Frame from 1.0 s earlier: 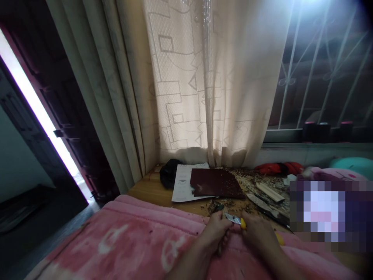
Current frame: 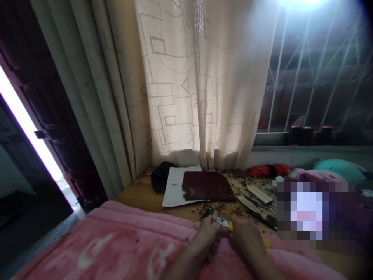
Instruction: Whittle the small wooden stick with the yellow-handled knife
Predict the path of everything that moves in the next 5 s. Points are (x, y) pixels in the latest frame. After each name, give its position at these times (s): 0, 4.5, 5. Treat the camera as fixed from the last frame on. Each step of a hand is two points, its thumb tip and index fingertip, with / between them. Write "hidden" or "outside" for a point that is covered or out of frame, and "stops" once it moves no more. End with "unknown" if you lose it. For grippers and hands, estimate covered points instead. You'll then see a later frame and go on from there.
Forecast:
yellow-handled utility knife: (232, 226) (230, 219) (230, 219)
small wooden stick: (212, 236) hidden (215, 219)
right hand: (233, 227)/(232, 225) (231, 218)/(230, 217) (229, 218)/(229, 218)

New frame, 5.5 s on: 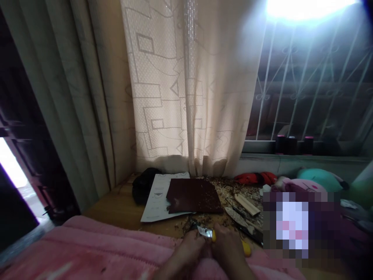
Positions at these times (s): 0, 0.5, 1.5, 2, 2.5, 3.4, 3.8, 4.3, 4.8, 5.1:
yellow-handled utility knife: (215, 236) (216, 238) (215, 237) (215, 237) (221, 232) (223, 230) (223, 231) (220, 236) stops
small wooden stick: (198, 235) (198, 238) (199, 238) (199, 237) (212, 249) (198, 240) (197, 244) (196, 250) stops
left hand: (208, 239)/(213, 239) (210, 240)/(214, 244) (206, 238)/(210, 234) (208, 237)/(211, 235) (222, 255)/(229, 252) (206, 233)/(205, 236) (207, 232)/(206, 229) (209, 234)/(207, 228) (208, 239)/(207, 230) (207, 238)/(206, 231)
right hand: (214, 236)/(215, 235) (214, 239)/(214, 234) (214, 237)/(215, 235) (215, 237)/(215, 234) (220, 233)/(220, 231) (223, 231)/(222, 230) (222, 232)/(220, 230) (217, 236)/(217, 233) stops

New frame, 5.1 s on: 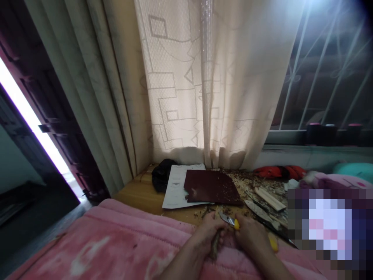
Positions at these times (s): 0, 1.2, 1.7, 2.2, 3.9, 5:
small wooden stick: (216, 237) (215, 237) (216, 236) (219, 227) hidden (219, 226)
left hand: (227, 227)/(225, 220) (228, 227)/(225, 221) (233, 231)/(231, 225) (230, 230)/(229, 221) unknown

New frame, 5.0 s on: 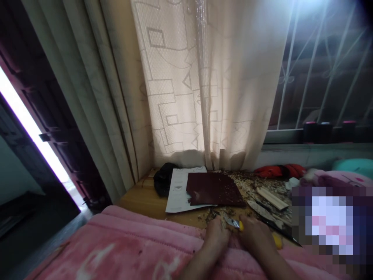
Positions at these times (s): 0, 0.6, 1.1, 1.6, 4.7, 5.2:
yellow-handled utility knife: (243, 227) (252, 219) (251, 221) (246, 227) (241, 229) (241, 228)
right hand: (242, 226)/(241, 225) (253, 221)/(251, 218) (250, 222)/(248, 219) (245, 228)/(243, 227) (238, 228)/(241, 227) (238, 226)/(241, 227)

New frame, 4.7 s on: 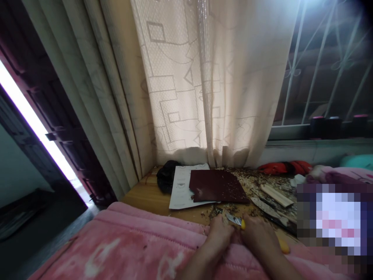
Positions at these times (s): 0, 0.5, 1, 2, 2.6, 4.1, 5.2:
yellow-handled utility knife: (245, 226) (244, 225) (247, 220) (248, 215) (249, 215) (251, 231) (246, 235)
small wooden stick: hidden (226, 225) (240, 234) (227, 240) (228, 241) (224, 248) hidden
right hand: (242, 224)/(245, 224) (241, 223)/(244, 224) (247, 222)/(245, 220) (247, 216)/(247, 217) (247, 216)/(243, 211) (249, 230)/(247, 228) (247, 236)/(242, 230)

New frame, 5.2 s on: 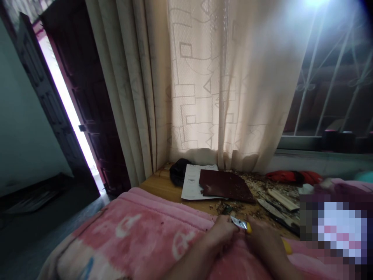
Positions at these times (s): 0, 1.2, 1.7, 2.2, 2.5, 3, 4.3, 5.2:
yellow-handled utility knife: (251, 229) (246, 223) (245, 223) (245, 222) (248, 219) (250, 217) (253, 218) (247, 223)
small wooden stick: hidden hidden (223, 232) (224, 232) (233, 222) (228, 230) (226, 227) (224, 225)
right hand: (251, 228)/(247, 224) (247, 223)/(246, 224) (246, 222)/(245, 223) (244, 221)/(245, 222) (248, 220)/(249, 222) (253, 220)/(252, 220) (248, 219)/(251, 220) (245, 223)/(245, 223)

